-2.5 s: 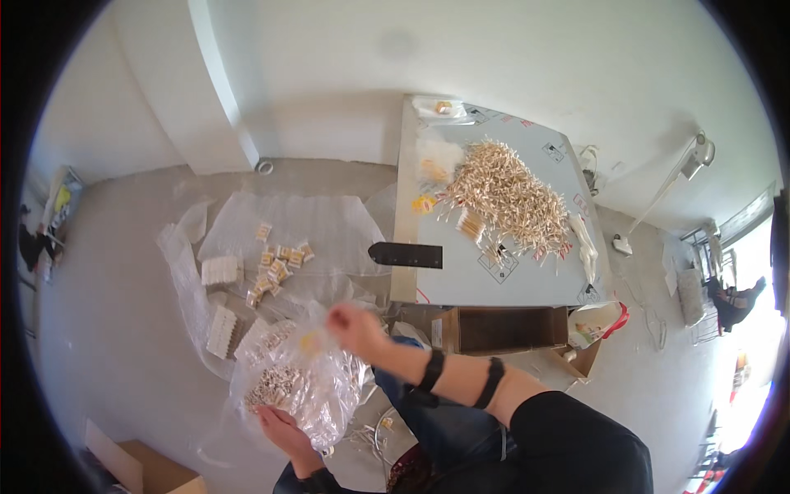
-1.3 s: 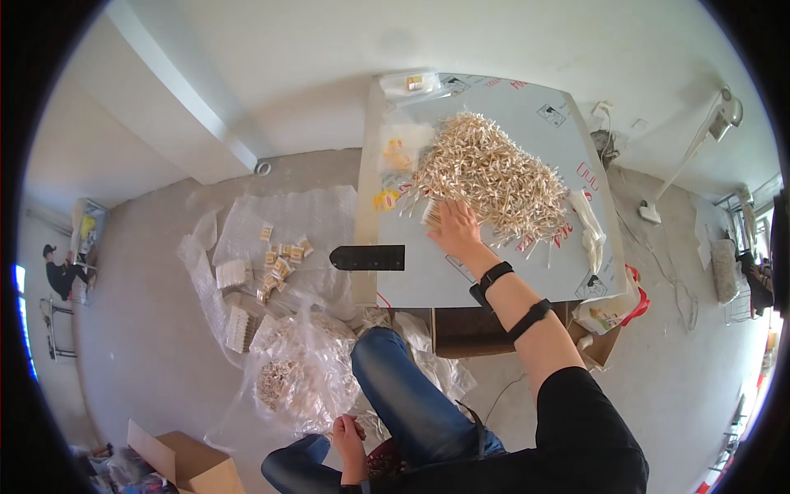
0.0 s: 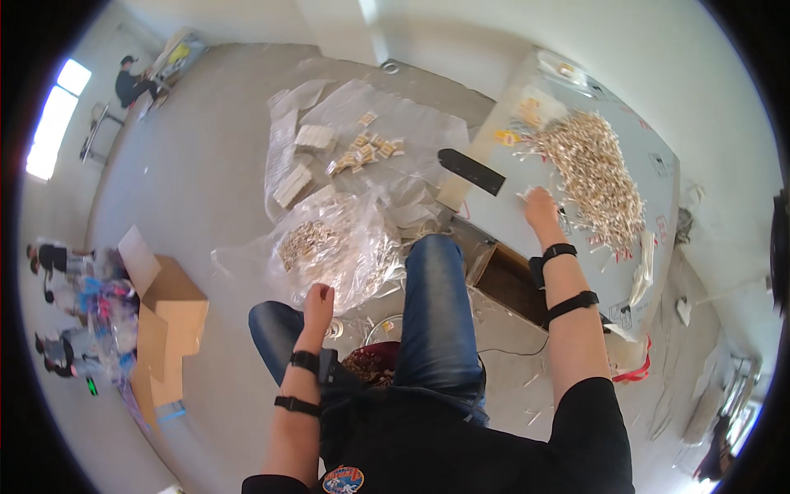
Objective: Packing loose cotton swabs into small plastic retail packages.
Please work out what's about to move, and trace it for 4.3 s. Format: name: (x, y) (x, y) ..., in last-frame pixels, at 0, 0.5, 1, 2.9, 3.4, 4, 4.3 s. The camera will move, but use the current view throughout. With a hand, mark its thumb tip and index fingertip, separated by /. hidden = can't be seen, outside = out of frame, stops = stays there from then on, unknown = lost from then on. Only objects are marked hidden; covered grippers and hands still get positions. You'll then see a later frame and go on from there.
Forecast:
large clear plastic bag: (327, 251) (327, 253) (319, 258) (312, 255) (319, 251) (372, 222) (374, 208)
aligned bundle of cotton swabs: (531, 198) (548, 184) (299, 231) hidden hidden hidden hidden
left hand: (331, 289)/(326, 291) (312, 278)/(300, 263) (327, 309)/(335, 299) (230, 269)/(241, 256) (205, 274)/(218, 254) (273, 286)/(279, 271) (273, 278)/(274, 260)
right hand: (529, 201)/(533, 197) (555, 184)/(554, 181) (329, 238)/(323, 233) (360, 216)/(362, 209) (358, 112)/(357, 117) (435, 118)/(441, 108) (370, 232)/(369, 222)

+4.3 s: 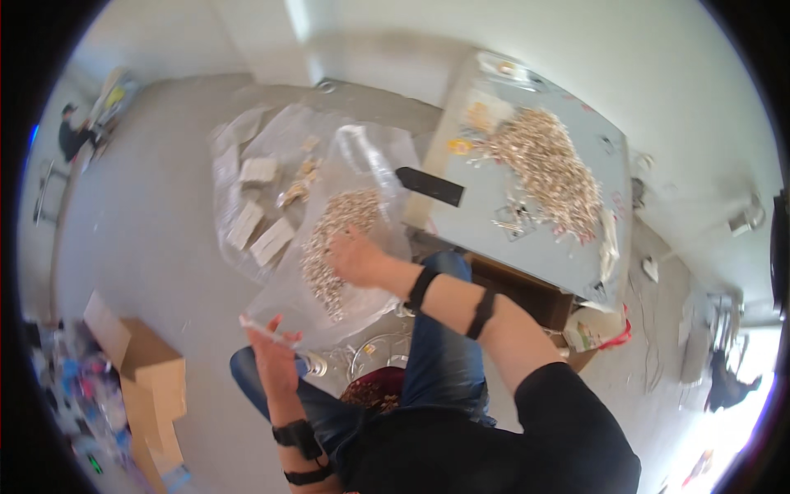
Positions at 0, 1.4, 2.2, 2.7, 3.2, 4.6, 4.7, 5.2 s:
large clear plastic bag: (339, 241) (341, 270) (345, 264) (343, 263) (340, 259) (339, 245) stops
pile of loose cotton swabs: (549, 167) (544, 168) (539, 158) (536, 154) (533, 153) (545, 168) stops
handful of cotton swabs: hidden hidden (561, 172) (570, 171) (561, 168) (364, 218) (357, 242) hidden
left hand: (255, 332)/(250, 312) (248, 321)/(256, 312) (254, 326)/(262, 316) (258, 330)/(265, 310) (259, 329)/(265, 309) (266, 318)/(270, 294) (264, 320)/(269, 295) (230, 333)/(231, 315)
right hand: (340, 265)/(336, 255) (520, 193)/(534, 176) (554, 168)/(566, 165) (567, 161)/(572, 167) (564, 160)/(564, 161) (351, 231)/(356, 225) (346, 244)/(357, 238) (394, 252)/(391, 252)

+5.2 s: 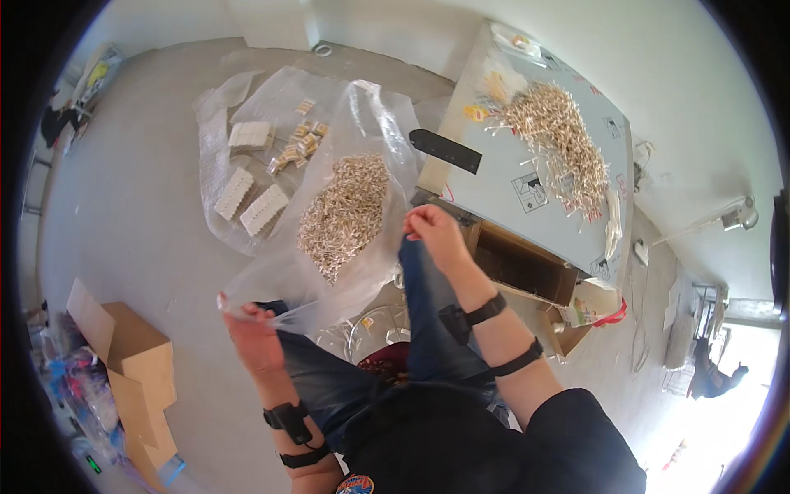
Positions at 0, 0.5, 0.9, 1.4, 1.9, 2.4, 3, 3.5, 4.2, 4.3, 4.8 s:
large clear plastic bag: (342, 216) (331, 230) (342, 231) (350, 230) (343, 209) (336, 235) (348, 224) (366, 233) (353, 233) (357, 230) (359, 225)
single cotton swab: hidden hidden hidden hidden (424, 205) (355, 220) hidden hidden hidden hidden hidden
left hand: (228, 313)/(227, 291) (205, 333)/(204, 317) (199, 341)/(201, 329) (206, 338)/(208, 326) (225, 332)/(225, 309) (252, 317)/(260, 283) (478, 313)/(485, 299) (386, 292)/(382, 310) (376, 288)/(374, 308) stops
right hand: (410, 218)/(406, 218) (408, 236)/(406, 237) (412, 249)/(415, 251) (420, 243)/(420, 246) (434, 214)/(429, 217) (356, 224)/(353, 215) (384, 243)/(383, 242) (540, 206)/(573, 195) (560, 167)/(580, 148) (562, 166)/(581, 151) (577, 172)/(584, 150)

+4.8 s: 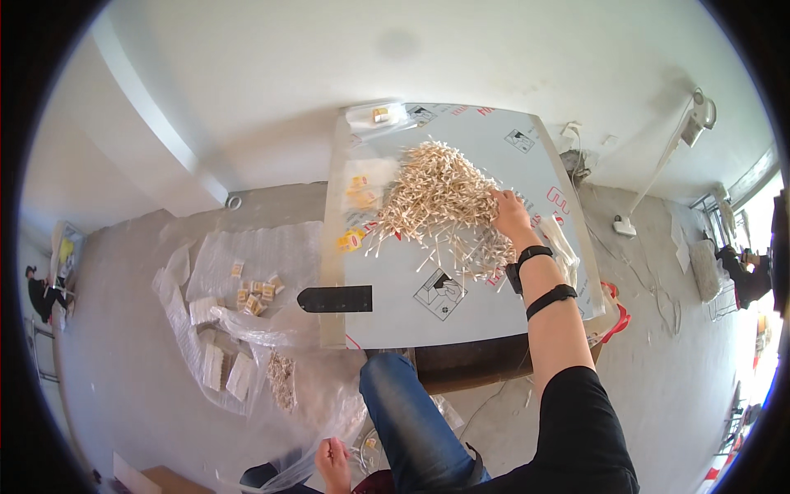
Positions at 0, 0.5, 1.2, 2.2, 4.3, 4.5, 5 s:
handful of cotton swabs: (490, 203) (495, 181) (496, 164) (489, 163) hidden hidden hidden
left hand: (331, 440)/(340, 453) (315, 446)/(326, 456) (309, 398)/(284, 395) (268, 425)/(264, 421) (256, 445)/(247, 435) (256, 446)/(246, 436) (263, 448)/(252, 439)
right hand: (495, 221)/(491, 191) (504, 201)/(504, 176) (501, 187)/(505, 160) (485, 187)/(489, 159) (296, 413)/(271, 406) (378, 349)/(373, 321) (487, 277)/(524, 244)

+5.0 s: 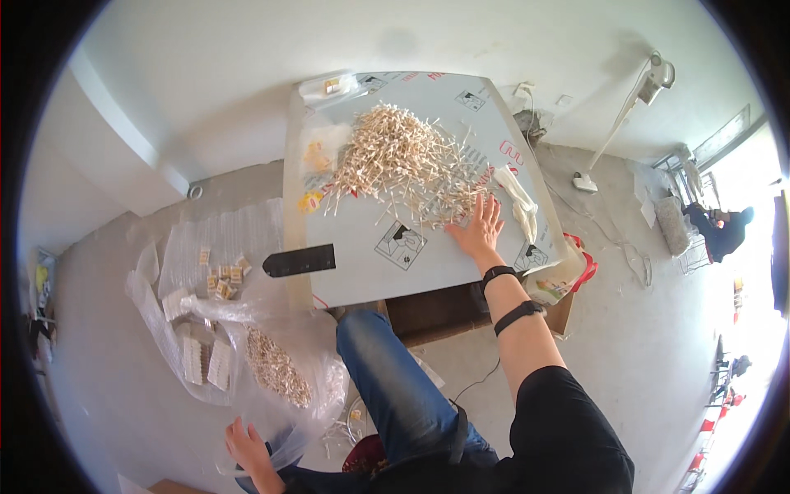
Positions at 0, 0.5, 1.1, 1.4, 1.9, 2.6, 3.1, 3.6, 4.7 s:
large clear plastic bag: (281, 370) (278, 374) (281, 374) (278, 372) (278, 379) (277, 356) (283, 355) (283, 357) (271, 374)
pile of loose cotton swabs: (405, 161) (393, 156) (388, 153) stops
small handful of cotton swabs: hidden hidden hidden hidden (446, 169) (449, 186) (435, 195) (426, 197) hidden
left hand: (250, 430)/(237, 421) (263, 426)/(251, 417) (278, 419)/(267, 409) (279, 422)/(268, 412) (280, 426)/(267, 418) (321, 395)/(313, 381) (332, 375)/(330, 361) (334, 417)/(315, 389) (344, 417)/(343, 421)
right hand: (448, 229)/(481, 194) (437, 197)/(456, 172) (400, 201)/(410, 176) (422, 194)/(417, 177) (440, 177)/(444, 168) (447, 178)/(450, 177) (439, 180)/(440, 184) (432, 181)/(432, 185) (293, 396)/(274, 369)

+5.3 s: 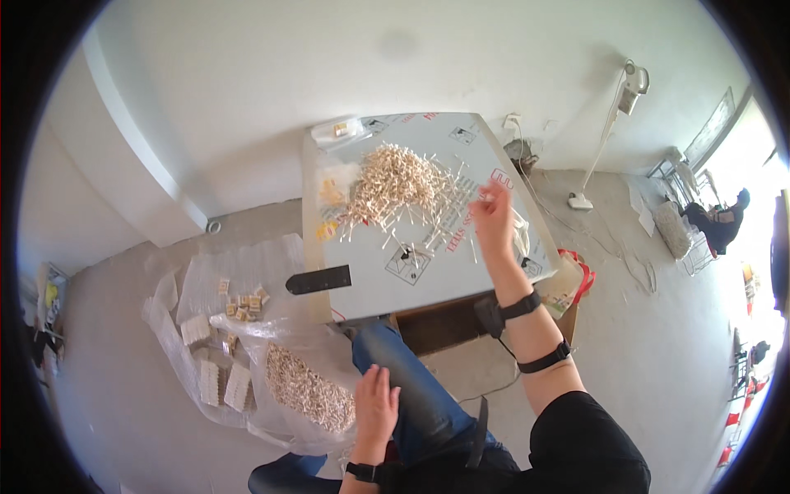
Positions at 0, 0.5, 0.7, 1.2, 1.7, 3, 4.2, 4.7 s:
large clear plastic bag: (309, 385) (309, 385) (309, 385) (309, 385) (309, 385) (309, 385) (286, 378) (284, 387)
pile of loose cotton swabs: (397, 185) (391, 191) (390, 196) (398, 216) stops
handful of cotton swabs: hidden hidden hidden hidden hidden (421, 174) (424, 154) (403, 161)
left hand: (398, 389)/(385, 370) (422, 373)/(419, 364) (425, 372)/(423, 364) (425, 371)/(424, 364) (425, 369)/(424, 363) (423, 366)/(422, 360) (297, 421)/(277, 411) (263, 438)/(240, 435)
right hand: (470, 206)/(484, 185) (374, 190)/(379, 160) (372, 170)/(377, 143) (402, 195)/(400, 174) (419, 224)/(408, 183) (433, 193)/(426, 162) (434, 174)/(425, 137) (414, 182)/(400, 142)

